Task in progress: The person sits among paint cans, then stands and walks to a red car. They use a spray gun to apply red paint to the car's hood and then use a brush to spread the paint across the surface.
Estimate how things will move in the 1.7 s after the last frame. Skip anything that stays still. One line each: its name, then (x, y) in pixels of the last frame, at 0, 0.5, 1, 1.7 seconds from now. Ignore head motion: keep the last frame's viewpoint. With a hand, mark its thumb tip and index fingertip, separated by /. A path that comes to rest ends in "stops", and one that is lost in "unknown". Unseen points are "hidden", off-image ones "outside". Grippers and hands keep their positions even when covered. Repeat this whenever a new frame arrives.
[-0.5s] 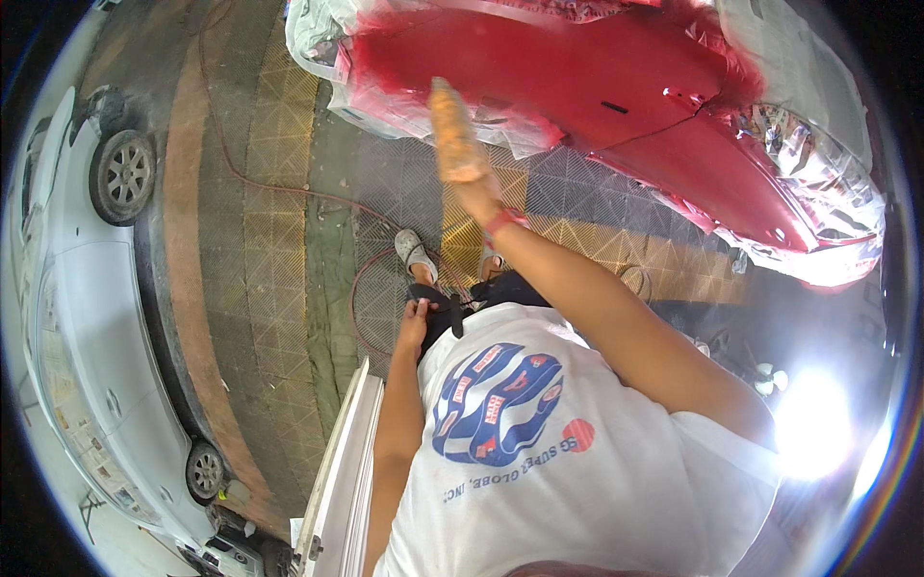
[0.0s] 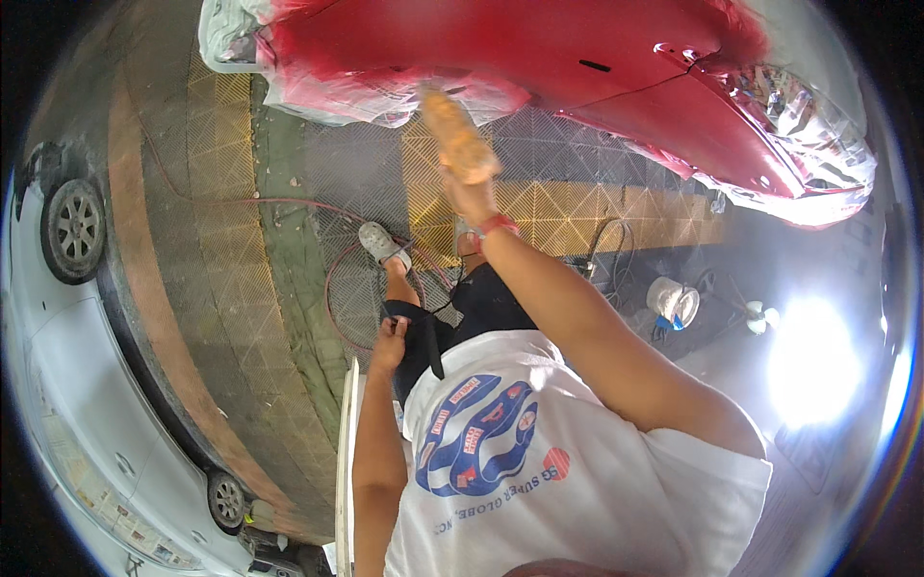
spray gun with orange cup: (459, 138) (566, 157) (569, 167) (509, 105)
red air hose: (355, 216) (372, 200) (355, 209) (325, 229)
left hand: (404, 319)/(401, 322) (466, 281)/(457, 277) (496, 268)/(487, 263) (406, 260)/(401, 259)
right hand: (438, 170)/(450, 145) (546, 173)/(560, 170) (559, 180)/(569, 170) (485, 142)/(491, 128)

